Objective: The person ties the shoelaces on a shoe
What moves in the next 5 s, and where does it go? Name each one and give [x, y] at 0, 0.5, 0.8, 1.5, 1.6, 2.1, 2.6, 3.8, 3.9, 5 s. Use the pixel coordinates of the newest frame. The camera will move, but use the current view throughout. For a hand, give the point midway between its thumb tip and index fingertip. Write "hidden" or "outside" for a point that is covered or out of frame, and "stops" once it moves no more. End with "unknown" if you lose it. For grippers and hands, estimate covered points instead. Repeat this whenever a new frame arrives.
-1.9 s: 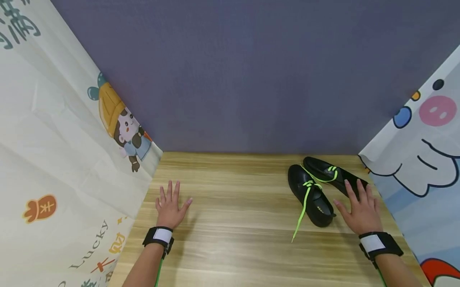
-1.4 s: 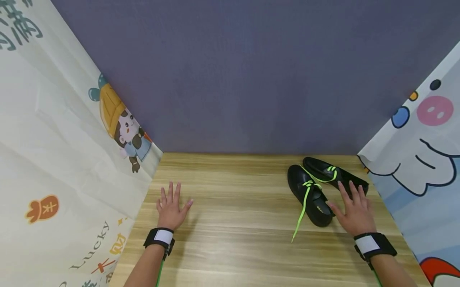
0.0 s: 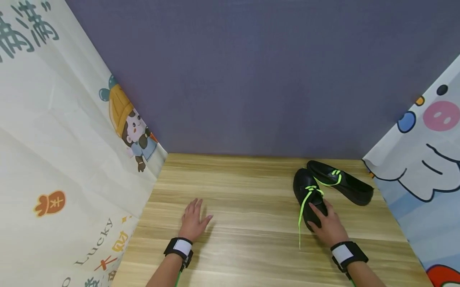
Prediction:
black leather shoe with green laces: [310, 199] [300, 205] [290, 208] [265, 225] [263, 227] stops
left hand: [207, 209] [219, 211] [229, 213] [258, 226] [258, 227] [254, 226] [252, 229] [232, 220] [234, 221] [247, 216]
right hand: [314, 215] [300, 221] [290, 226] [264, 249] [262, 252] [263, 246] [273, 219] [292, 226] [292, 225] [287, 216]

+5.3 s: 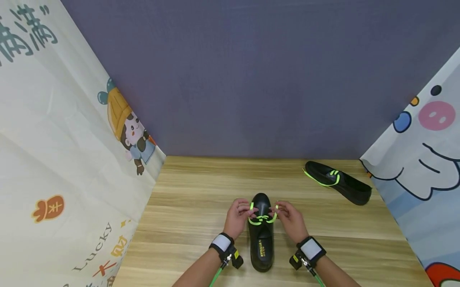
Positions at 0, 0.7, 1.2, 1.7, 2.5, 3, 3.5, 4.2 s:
left hand: [254, 209] [263, 211] [263, 209] [263, 211] [262, 213] [252, 216] [236, 224] [257, 221]
right hand: [278, 209] [266, 213] [265, 209] [264, 217] [263, 222] [279, 220] [303, 223] [274, 223]

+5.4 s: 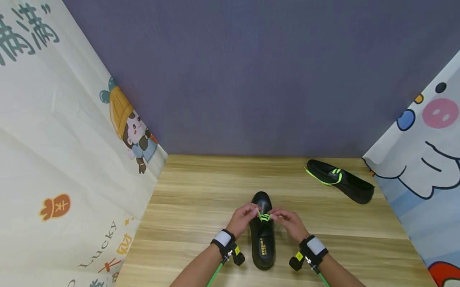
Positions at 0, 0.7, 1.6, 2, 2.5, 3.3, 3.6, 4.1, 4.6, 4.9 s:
right hand: [274, 219] [270, 207] [270, 208] [268, 211] [266, 212] [265, 214] [266, 212] [265, 216] stops

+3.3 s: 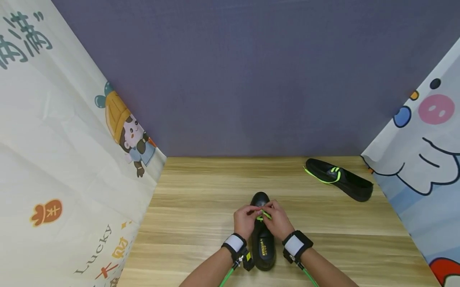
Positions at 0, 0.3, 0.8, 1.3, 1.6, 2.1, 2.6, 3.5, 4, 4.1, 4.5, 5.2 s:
left hand: [264, 211] [264, 212] [263, 212] [262, 212] [261, 213] [253, 215] [250, 216] [248, 212] [248, 206] [247, 206] [256, 213] [255, 217]
right hand: [264, 214] [265, 213] [264, 216] [262, 219] [263, 220] [272, 223] [276, 224] [278, 225] [277, 215] [278, 213] [280, 212] [269, 226]

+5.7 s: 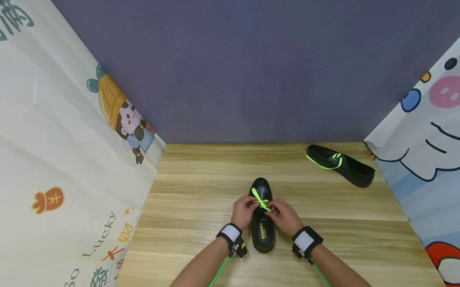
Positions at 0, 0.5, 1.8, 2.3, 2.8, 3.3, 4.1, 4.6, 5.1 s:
black leather shoe with green laces: [262, 215] [262, 214] [262, 215] [262, 215] [262, 215] [260, 212] [238, 194] [221, 183] [206, 174]
left hand: [261, 203] [268, 209] [258, 207] [259, 203] [285, 218] [274, 216] [247, 195] [230, 183] [214, 174]
right hand: [269, 212] [277, 205] [276, 220] [284, 211] [288, 210] [287, 212] [290, 211] [292, 212] [296, 213]

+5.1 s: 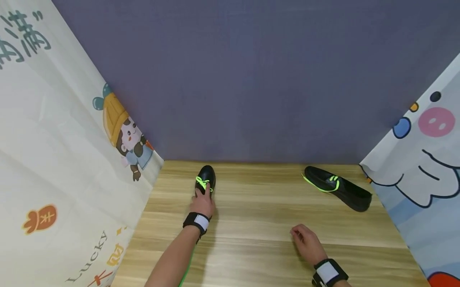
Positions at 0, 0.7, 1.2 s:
left hand: [211, 192] [203, 189] [214, 191]
right hand: [295, 235] [298, 236] [307, 215]

